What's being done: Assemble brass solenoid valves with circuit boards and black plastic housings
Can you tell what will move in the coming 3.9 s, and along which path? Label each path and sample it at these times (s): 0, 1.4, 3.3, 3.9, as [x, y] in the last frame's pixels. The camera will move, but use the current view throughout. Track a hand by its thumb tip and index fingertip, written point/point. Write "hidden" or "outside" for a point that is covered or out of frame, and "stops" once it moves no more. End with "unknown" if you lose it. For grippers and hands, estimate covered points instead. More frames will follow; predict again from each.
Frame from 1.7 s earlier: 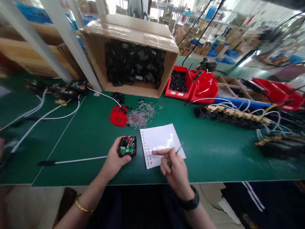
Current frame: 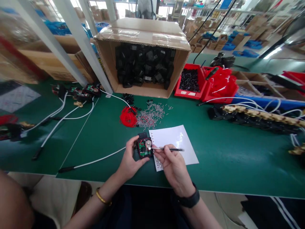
brass solenoid valve with circuit board and white cable: [144, 147] [142, 145] hidden [144, 140]
metal tweezers: [168, 149] [164, 148] hidden [233, 159]
right hand: [167, 147]/[166, 149] [157, 145]/[159, 147] [126, 83]/[122, 83] [224, 149]/[226, 157]

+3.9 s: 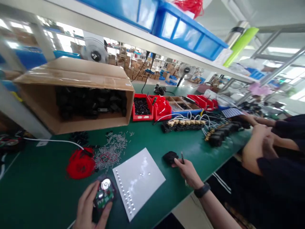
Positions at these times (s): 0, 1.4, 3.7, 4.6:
brass solenoid valve with circuit board and white cable: [104, 193] [117, 212] [112, 203] [112, 203]
metal tweezers: [183, 164] hidden hidden [125, 178]
black plastic housing cover: [170, 158] [121, 216] [111, 215] [111, 215]
left hand: [107, 200]/[100, 182] [126, 211]/[118, 185] outside/[63, 219] [113, 190]/[115, 187]
right hand: [176, 159]/[180, 165] [126, 208]/[123, 185] [124, 148]/[123, 150] [110, 190]/[116, 189]

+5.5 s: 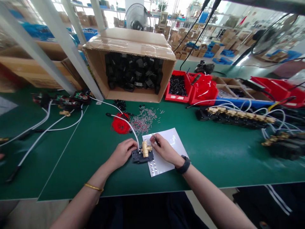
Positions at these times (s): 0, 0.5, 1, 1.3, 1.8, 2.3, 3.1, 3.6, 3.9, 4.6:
metal tweezers: [157, 141] [157, 146] [164, 139] [164, 140] [163, 141] [159, 163] [161, 162] [164, 161] hidden hidden
left hand: [137, 147]/[139, 150] [132, 151]/[139, 151] [139, 164]/[139, 149] [136, 163]/[135, 148] [133, 159]/[135, 153] [144, 174]/[148, 172] [136, 170]/[139, 168] [137, 168]/[139, 166] [137, 164]/[136, 165] [121, 120]/[127, 124]
right hand: [153, 144]/[151, 142] [153, 146]/[149, 147] [161, 137]/[156, 134] [160, 122]/[157, 124] [152, 139]/[152, 140] [145, 172]/[147, 172] [158, 160]/[156, 158] [157, 163]/[155, 147] [148, 164]/[145, 146] [146, 166]/[146, 145]

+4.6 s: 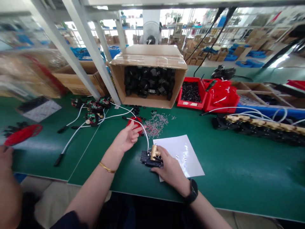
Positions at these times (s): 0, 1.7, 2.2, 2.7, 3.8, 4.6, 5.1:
brass solenoid valve with circuit board and white cable: [152, 157] hidden [210, 117] stops
brass solenoid valve with circuit board and white cable: [94, 118] [85, 119] [29, 110] [59, 130] [159, 178] [156, 171] [147, 155]
metal tweezers: hidden hidden hidden hidden [184, 165] [182, 163] [174, 160]
left hand: [135, 122]/[140, 126] [95, 122]/[82, 119] [40, 108]/[27, 111] [82, 139]/[71, 115] [163, 205]/[164, 177] [158, 196]/[160, 171] [152, 168]/[143, 148]

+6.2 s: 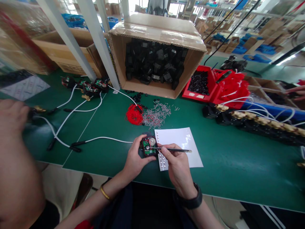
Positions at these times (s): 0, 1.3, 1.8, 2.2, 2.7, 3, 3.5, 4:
brass solenoid valve with circuit board and white cable: [149, 146] hidden hidden hidden [147, 143] [148, 145] [155, 155] [157, 155]
metal tweezers: [172, 149] hidden hidden [209, 125] [213, 138] [216, 148] [173, 141] hidden
black plastic housing cover: hidden hidden hidden [204, 139] [208, 148] [209, 152] [164, 153] [160, 156]
left hand: [156, 157]/[146, 136] [155, 123]/[156, 111] unknown
right hand: [162, 147]/[164, 147] [142, 72]/[146, 70] [146, 66]/[146, 69] [199, 124]/[204, 133] [204, 143]/[219, 138] [214, 147]/[207, 140] [170, 145]/[165, 143] [159, 155]/[159, 144]

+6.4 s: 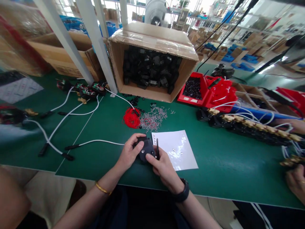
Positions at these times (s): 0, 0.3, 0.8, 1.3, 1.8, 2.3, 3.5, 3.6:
metal tweezers: [154, 149] [152, 148] [177, 116] [174, 120] [171, 124] [158, 135] hidden hidden
black plastic housing cover: [147, 151] [143, 153] [149, 158] stops
left hand: [143, 145]/[144, 136] [131, 149]/[130, 142] [154, 113]/[155, 115] [166, 117]/[165, 114] [130, 134]/[129, 130] [139, 149]/[141, 149] [138, 149]/[144, 150] [135, 154]/[144, 152]

